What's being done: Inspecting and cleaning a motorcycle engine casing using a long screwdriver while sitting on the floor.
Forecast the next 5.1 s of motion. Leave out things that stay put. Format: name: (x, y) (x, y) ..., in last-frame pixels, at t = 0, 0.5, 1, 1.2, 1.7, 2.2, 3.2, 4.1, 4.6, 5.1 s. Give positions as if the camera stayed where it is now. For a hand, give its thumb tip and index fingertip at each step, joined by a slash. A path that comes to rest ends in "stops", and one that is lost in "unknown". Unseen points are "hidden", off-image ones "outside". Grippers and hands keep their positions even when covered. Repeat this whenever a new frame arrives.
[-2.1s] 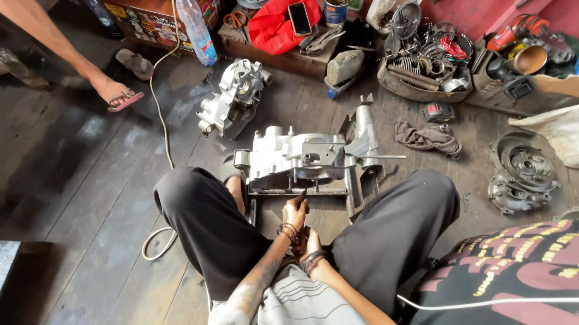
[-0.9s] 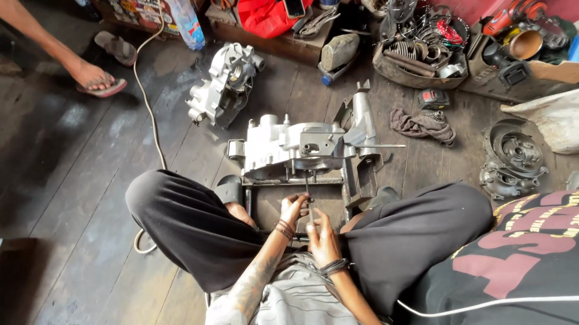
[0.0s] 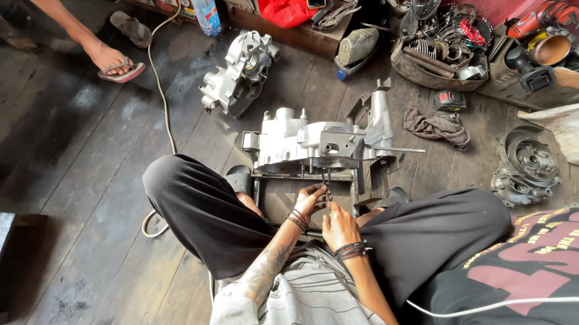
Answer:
long screwdriver: (328, 200) (328, 199) (330, 194) (329, 194) (332, 203) (328, 217) (311, 216) (332, 216) (321, 206) (314, 198)
left hand: (327, 186)/(328, 186) (328, 186)/(327, 187) (330, 186)/(328, 185) (328, 185)/(326, 183) (330, 191)/(328, 188) (325, 197)/(322, 199) (316, 192)/(313, 192) (331, 199)/(328, 202) (320, 176)/(314, 178) (310, 177)/(305, 180)
right hand: (326, 217)/(328, 207) (322, 221)/(329, 207) (326, 216)/(331, 203) (325, 220)/(333, 202) (326, 229)/(332, 205) (318, 228)/(325, 211) (309, 217)/(309, 222) (333, 240)/(335, 218) (323, 212)/(322, 204) (316, 206)/(316, 199)

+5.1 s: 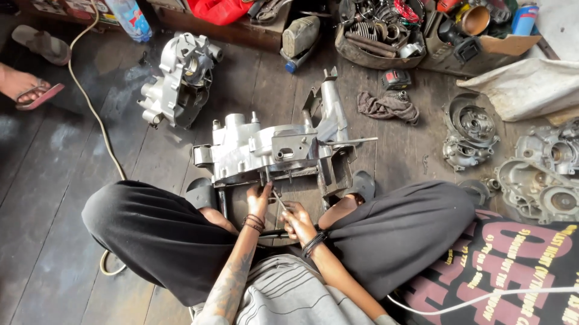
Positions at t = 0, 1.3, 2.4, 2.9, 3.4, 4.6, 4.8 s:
long screwdriver: (280, 202) (310, 235) (317, 228) (314, 220) stops
left hand: (273, 182)/(270, 185) (301, 208)/(301, 215) (320, 197)/(310, 205) (316, 205)/(316, 207) (316, 205)/(317, 205) (313, 206)/(313, 208) (312, 212)/(312, 211)
right hand: (283, 211)/(283, 204) (302, 241)/(300, 215) (317, 236)/(314, 245) (317, 239)/(311, 242) (317, 236)/(310, 240) (306, 237)/(298, 243) (303, 235)/(295, 243)

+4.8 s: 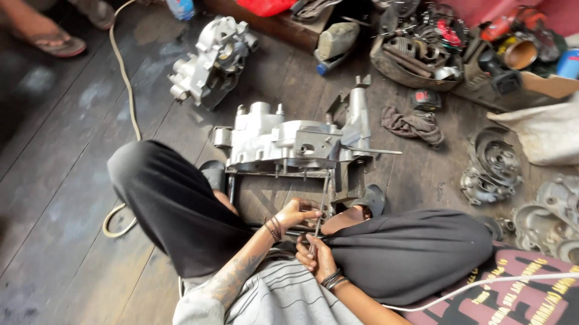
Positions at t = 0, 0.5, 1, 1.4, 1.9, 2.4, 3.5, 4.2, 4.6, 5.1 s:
long screwdriver: (320, 218) (323, 217) (325, 217) (324, 211) (325, 211) (338, 229) (445, 167) (446, 158) (442, 158) (433, 155)
left hand: (322, 213)/(321, 212) (327, 216)/(323, 215) (329, 216)/(327, 214) (328, 217)/(326, 215) (329, 219)/(326, 218) (331, 221)/(335, 218) (298, 189)/(307, 189) (294, 188)/(302, 188) (293, 187)/(300, 187) (286, 181)/(291, 179)
right hand: (308, 234)/(298, 241) (319, 232)/(313, 235) (325, 230)/(318, 240) (319, 229)/(316, 245) (324, 232)/(319, 248) (358, 273)/(371, 263) (522, 199)/(508, 177) (516, 176)/(505, 159) (507, 176)/(488, 163) (495, 165)/(478, 157)

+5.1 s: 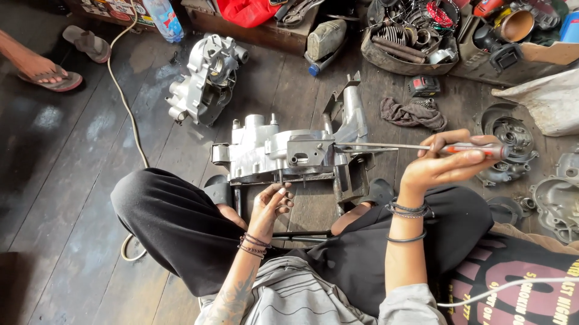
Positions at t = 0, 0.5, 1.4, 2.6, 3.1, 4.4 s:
long screwdriver: (422, 147) (417, 148) (352, 195) (303, 221) (299, 210) (305, 225)
left hand: (285, 189)/(290, 185) (282, 186)/(289, 185) (281, 187)/(289, 190) (301, 193)/(299, 190) (300, 180)/(300, 182) (302, 194)/(301, 193)
right hand: (484, 151)/(468, 144) (477, 142)/(464, 138) (378, 201)/(384, 196) (304, 237)/(299, 234) (296, 220)/(299, 220) (303, 230)/(297, 228)

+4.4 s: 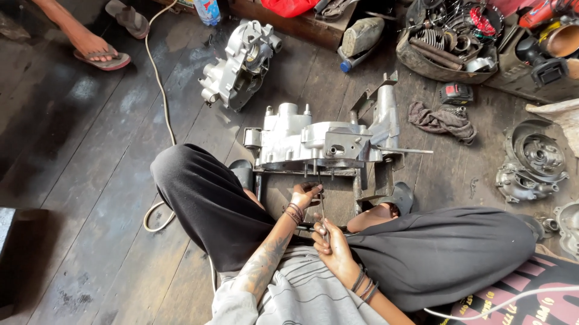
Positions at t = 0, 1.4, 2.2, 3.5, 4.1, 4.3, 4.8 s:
long screwdriver: (323, 215) (326, 215) (373, 205) (442, 227) (458, 222) (449, 219) (470, 222)
left hand: (323, 185)/(321, 184) (324, 183)/(320, 183) (326, 191)/(329, 191) (344, 209)/(336, 205) (268, 166)/(275, 162) (273, 180)/(254, 158) (368, 191)/(389, 176)
right hand: (322, 219)/(316, 217) (324, 225)/(327, 220) (413, 213)/(421, 205) (529, 242)/(523, 231) (540, 250)/(518, 244) (524, 244)/(518, 228) (554, 255)/(545, 245)

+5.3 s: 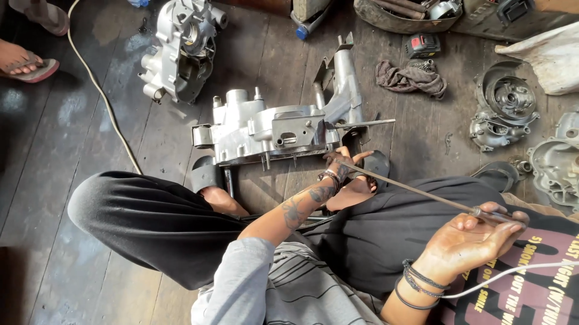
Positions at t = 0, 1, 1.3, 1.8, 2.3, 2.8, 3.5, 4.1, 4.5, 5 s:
long screwdriver: (434, 197) (425, 175) (425, 172) (425, 177) (419, 175) (418, 174) (419, 175) (456, 91) (424, 91) (388, 144)
left hand: (348, 155)/(372, 151) (320, 175)/(323, 176) (339, 152)/(345, 129) (356, 154)/(346, 128) (363, 164)/(365, 130) (377, 157)/(350, 128) (380, 179)/(376, 148) (344, 160)/(350, 127) (230, 69)/(233, 54) (209, 50)/(206, 36)
right hand: (520, 224)/(515, 213) (494, 213)/(486, 208) (491, 214)/(483, 209) (491, 217)/(483, 211) (486, 217)/(480, 210) (484, 217)/(477, 211) (478, 217)/(471, 210) (441, 136)/(437, 125) (437, 101)/(435, 105) (402, 149)/(402, 138)

